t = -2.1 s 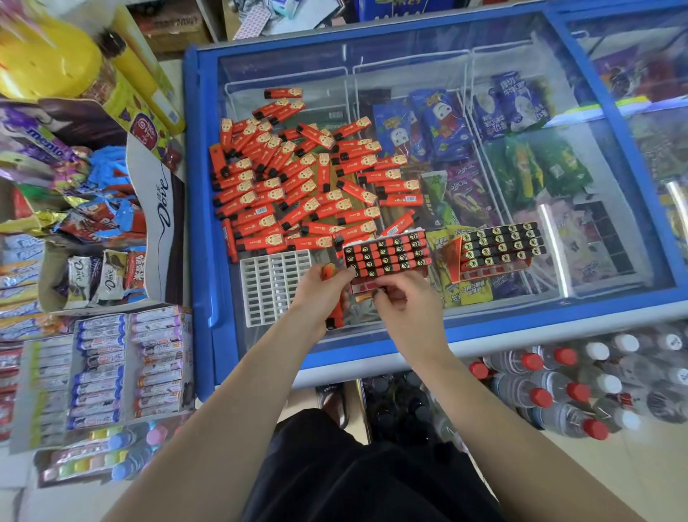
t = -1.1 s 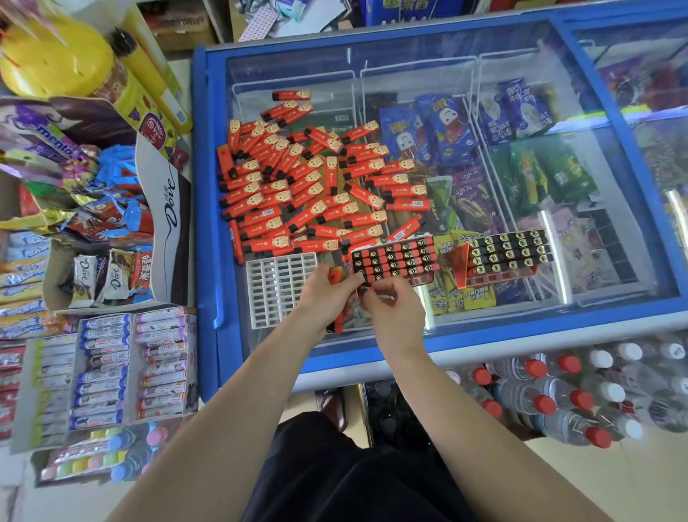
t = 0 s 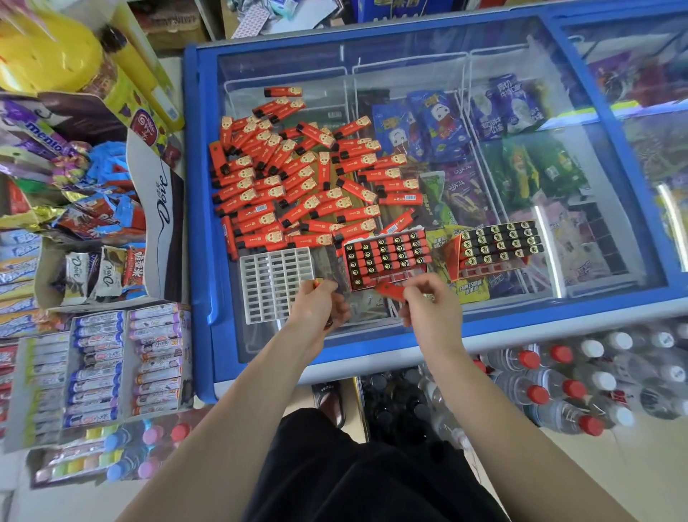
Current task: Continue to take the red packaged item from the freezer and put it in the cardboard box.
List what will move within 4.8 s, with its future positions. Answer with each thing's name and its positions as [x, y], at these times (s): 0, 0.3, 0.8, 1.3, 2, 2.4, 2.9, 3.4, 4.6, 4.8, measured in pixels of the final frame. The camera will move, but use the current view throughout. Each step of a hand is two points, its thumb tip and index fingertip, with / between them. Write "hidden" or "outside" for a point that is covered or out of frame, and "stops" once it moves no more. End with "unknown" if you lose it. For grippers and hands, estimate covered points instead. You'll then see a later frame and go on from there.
red lighter: [396, 292] [383, 283] [375, 280] [371, 280] [370, 279] [370, 279] [370, 279] [370, 279] hidden hidden
red lighter: [325, 298] [331, 290] [335, 285] [336, 294] [347, 298] [400, 283] [392, 281] [385, 276] hidden hidden
red lighter: [218, 157] [218, 157] [218, 157] [218, 157] [218, 157] [218, 157] [218, 157] [218, 157] [209, 147] [206, 147]
left hand: [333, 286]/[334, 288] [351, 273]/[343, 283] [356, 273]/[345, 274] [351, 271]/[348, 279] [341, 281]/[353, 282] [360, 272]/[344, 269] [361, 271]/[346, 265] [351, 264]/[340, 263] [235, 178]/[233, 157] [233, 175]/[226, 165]
right hand: [409, 294]/[403, 290] [390, 287]/[385, 278] [387, 283]/[381, 278] [375, 278]/[381, 289] [355, 312]/[353, 300] [417, 286]/[415, 275] [396, 284]/[393, 273] [401, 268]/[413, 280] [346, 254]/[345, 249] [345, 251]/[336, 234]

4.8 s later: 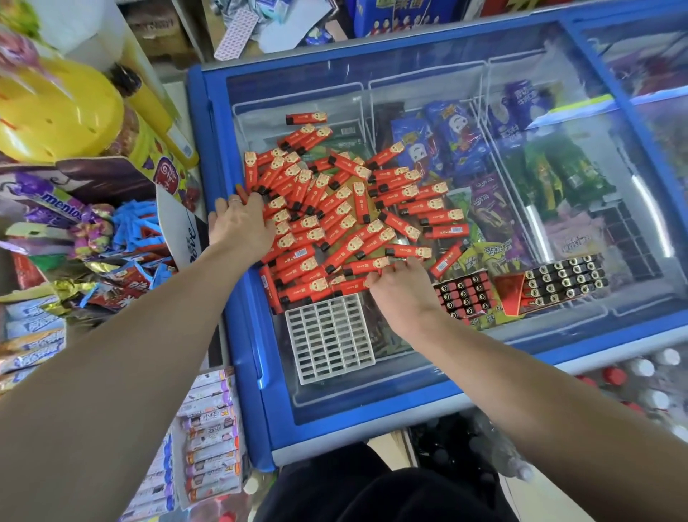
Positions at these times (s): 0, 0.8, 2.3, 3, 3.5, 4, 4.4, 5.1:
red lighter: [243, 196] [403, 251] [482, 301] [512, 322] [518, 325] [514, 320] [491, 313] [476, 311]
red lighter: [396, 267] [488, 272] hidden hidden hidden hidden hidden hidden
left hand: [267, 218]/[255, 207] [402, 256]/[391, 247] [483, 296]/[471, 294] [468, 312]/[462, 288] [452, 321]/[447, 286] stops
right hand: [398, 296]/[384, 275] [506, 277]/[509, 272] [486, 324]/[482, 322] [525, 326]/[523, 312] [525, 326]/[530, 304] [513, 327]/[507, 311] [492, 311]/[492, 304] [482, 312]/[480, 317]

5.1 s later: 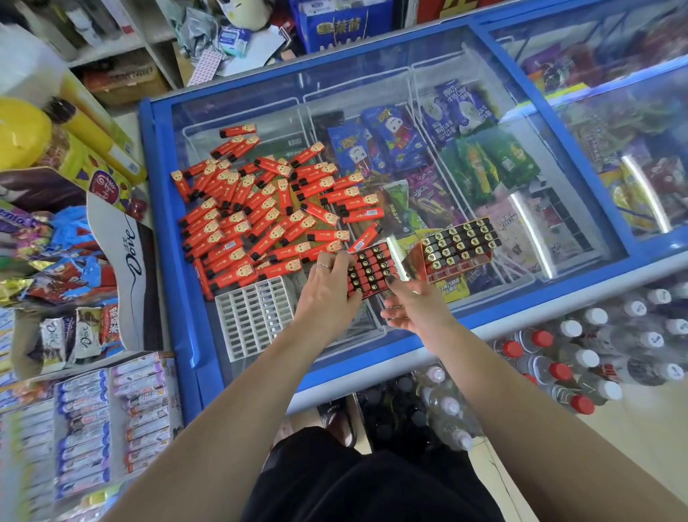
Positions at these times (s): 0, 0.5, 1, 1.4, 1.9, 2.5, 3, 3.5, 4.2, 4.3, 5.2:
bunch of red lighters: [226, 267] [226, 267] [226, 267] [227, 265] [232, 261] [237, 254] [232, 261] [211, 305] [215, 309] [211, 309] [208, 294]
small bunch of red lighters: [284, 259] [284, 259] [284, 259] [280, 264] [281, 263] [269, 238] [287, 269] [290, 280] [273, 279] [266, 279] [252, 270]
left hand: [357, 289]/[352, 259] [291, 276]/[285, 253] [231, 278]/[218, 253] [248, 276]/[223, 250] [254, 283]/[227, 248] [245, 271]/[233, 243] [241, 274]/[230, 272] [227, 320]/[214, 320] [237, 313]/[228, 317] [232, 313]/[224, 318] [229, 302]/[217, 302]
right hand: [387, 280]/[392, 287] [379, 264]/[389, 270] [290, 269]/[258, 233] [292, 260]/[259, 238] [280, 266]/[270, 243] [254, 239]/[257, 233] [265, 249]/[266, 252] [268, 277]/[268, 274] [252, 284]/[250, 277] [242, 282]/[242, 276] [225, 276]/[226, 273]

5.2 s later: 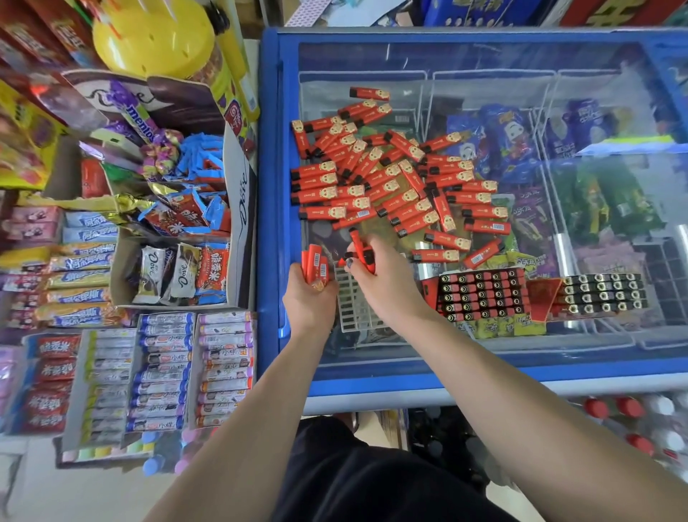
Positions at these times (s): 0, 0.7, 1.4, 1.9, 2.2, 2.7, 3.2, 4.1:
white plastic grid tray: [363, 300] [369, 297] [376, 294] stops
bunch of red lighters: [315, 267] [314, 262] [315, 243] [314, 242] [316, 242] stops
small bunch of red lighters: [360, 253] [355, 248] [396, 249] [377, 255] [374, 255] [393, 278] [405, 250] [392, 250]
left hand: [330, 281]/[319, 277] [333, 271]/[320, 271] [345, 258]/[324, 253] [344, 257]/[325, 253] [344, 258]/[327, 253] [342, 257]/[327, 251] [347, 250]/[326, 248] [345, 249]/[328, 251]
right hand: [350, 257]/[350, 254] [347, 253]/[343, 246] [380, 253]/[373, 239] [369, 247]/[360, 241] [368, 243]/[357, 246] [374, 231]/[373, 245] [407, 227]/[396, 221] [387, 251]/[390, 247]

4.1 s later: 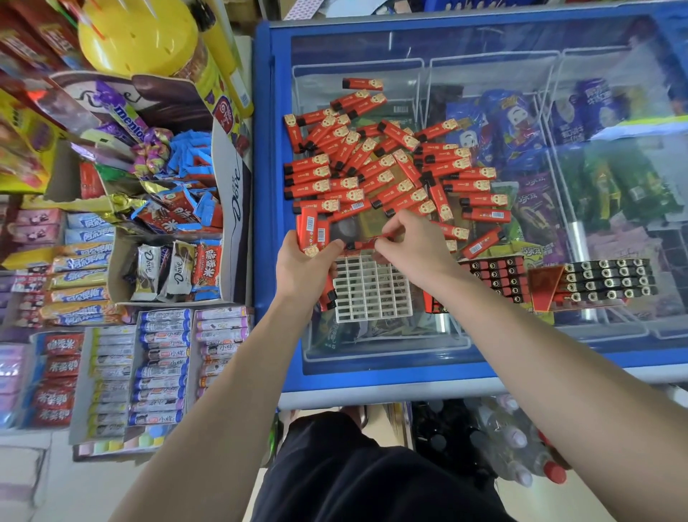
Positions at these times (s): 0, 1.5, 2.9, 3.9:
small bunch of red lighters: [385, 241] [383, 241] hidden [360, 245]
red lighter: hidden hidden [358, 246] [391, 242]
left hand: [337, 242]/[321, 244] [339, 240]/[324, 243] [324, 225]/[324, 244] [340, 236]/[326, 243]
right hand: [380, 242]/[383, 239] [383, 234]/[395, 240] [387, 259]/[378, 247] [385, 244]/[378, 234]

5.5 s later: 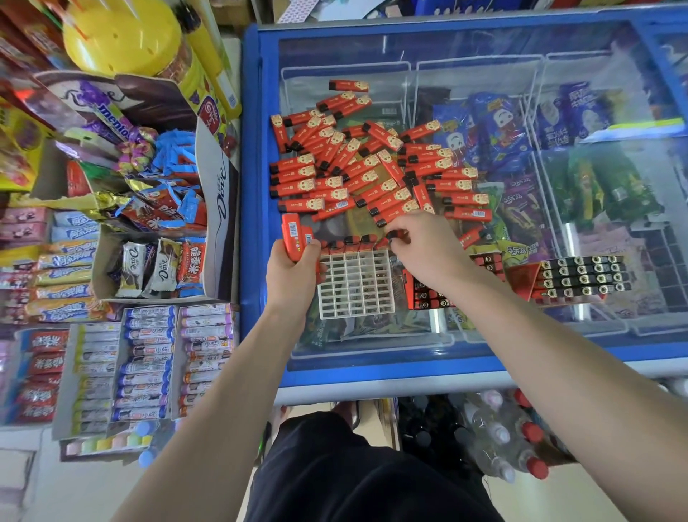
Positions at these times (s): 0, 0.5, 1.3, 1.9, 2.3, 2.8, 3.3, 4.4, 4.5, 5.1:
bunch of red lighters: [296, 239] [300, 245] [282, 267] [299, 281] [299, 278] [299, 280] [321, 305] [325, 289] [323, 287] [350, 270]
red lighter: [392, 237] [385, 239] [378, 238] stops
red lighter: hidden [318, 266] [325, 277] [321, 259] [320, 250] stops
red lighter: hidden hidden hidden hidden hidden [315, 296] [340, 278] [337, 248] stops
left hand: [313, 240]/[310, 245] [312, 245]/[314, 245] [302, 272]/[308, 277] [308, 289]/[310, 292] [309, 285]/[310, 292] [315, 280]/[337, 291] [322, 273]/[333, 302] [325, 276]/[334, 285] [323, 278]/[336, 290] [323, 271]/[328, 277]
right hand: [397, 234]/[385, 224] [387, 244]/[380, 219] [336, 294]/[325, 288] [326, 272]/[321, 258] [314, 257]/[325, 269] [315, 312]/[303, 278] [357, 278]/[348, 279] [332, 243]/[338, 267] [333, 262]/[343, 275] [355, 282]/[350, 266]

